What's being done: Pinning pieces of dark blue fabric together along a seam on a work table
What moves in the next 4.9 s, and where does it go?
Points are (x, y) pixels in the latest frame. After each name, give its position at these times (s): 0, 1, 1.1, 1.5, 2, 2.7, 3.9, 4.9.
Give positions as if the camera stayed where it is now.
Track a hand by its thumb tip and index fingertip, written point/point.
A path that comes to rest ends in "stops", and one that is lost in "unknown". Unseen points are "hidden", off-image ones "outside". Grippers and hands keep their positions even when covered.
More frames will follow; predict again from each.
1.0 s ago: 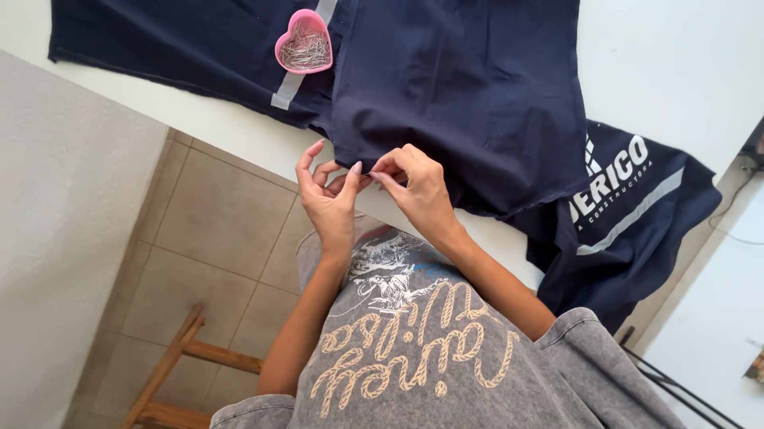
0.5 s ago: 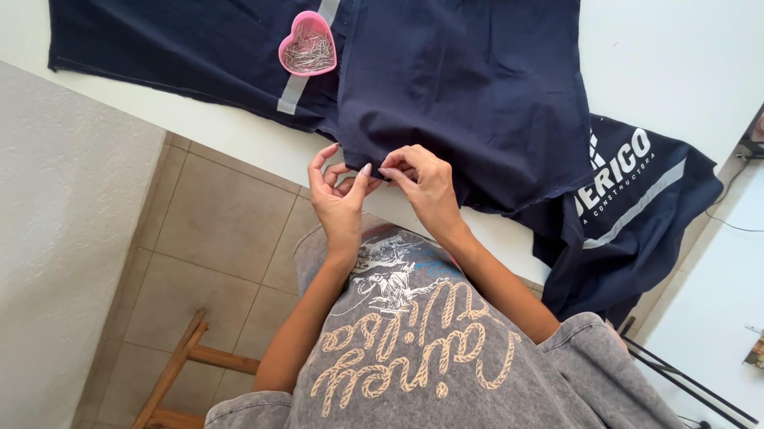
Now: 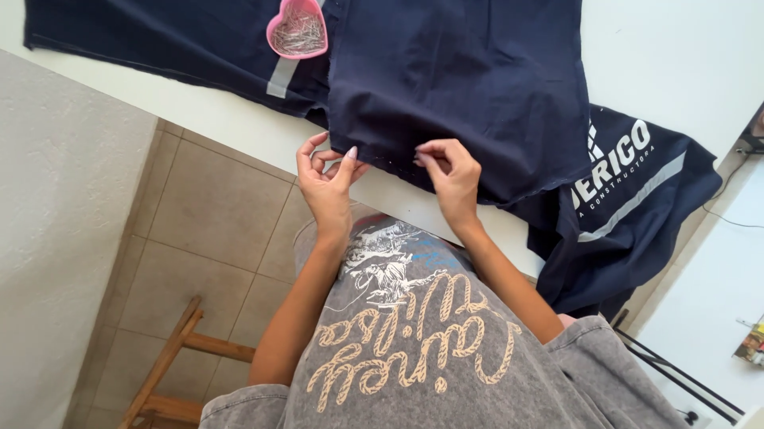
navy blue work shirt: (448, 101) (446, 103) (447, 105) (447, 107) (451, 102) (448, 102) (449, 99) (444, 82)
left hand: (351, 149)/(322, 136) (348, 152)/(324, 140) (347, 152)/(323, 141) (346, 154)/(323, 142) (349, 154)/(324, 143) (352, 161)/(321, 147) (350, 159)/(334, 149) (348, 159)/(348, 172)
right hand: (422, 153)/(421, 149) (422, 155)/(424, 155) (415, 164)/(419, 160) (418, 182)/(429, 174) (423, 175)/(425, 173) (374, 164)/(369, 160) (369, 162)/(374, 158) unknown

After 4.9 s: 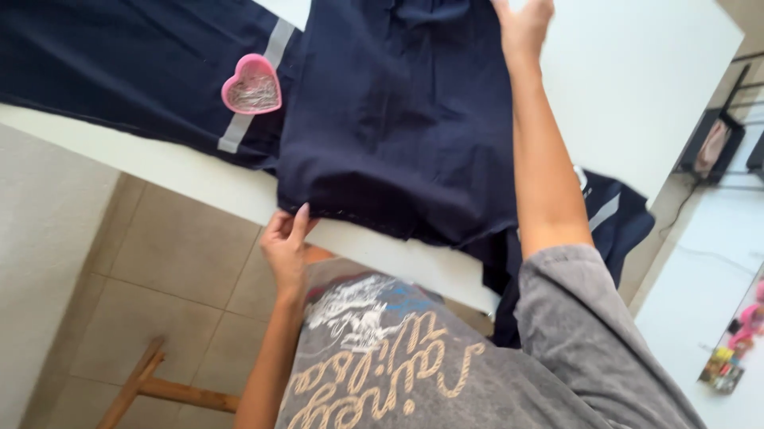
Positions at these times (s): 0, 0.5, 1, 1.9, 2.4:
navy blue work shirt: (394, 137) (397, 117) (398, 235) (393, 237) (375, 207)
pink heart-shaped pin dish: (253, 87) (253, 87) (253, 87) (253, 87) (258, 62)
left hand: (303, 208)/(304, 220) (297, 177)/(295, 178) (319, 201)/(313, 191) (288, 222)/(296, 215) (268, 91)/(261, 26)

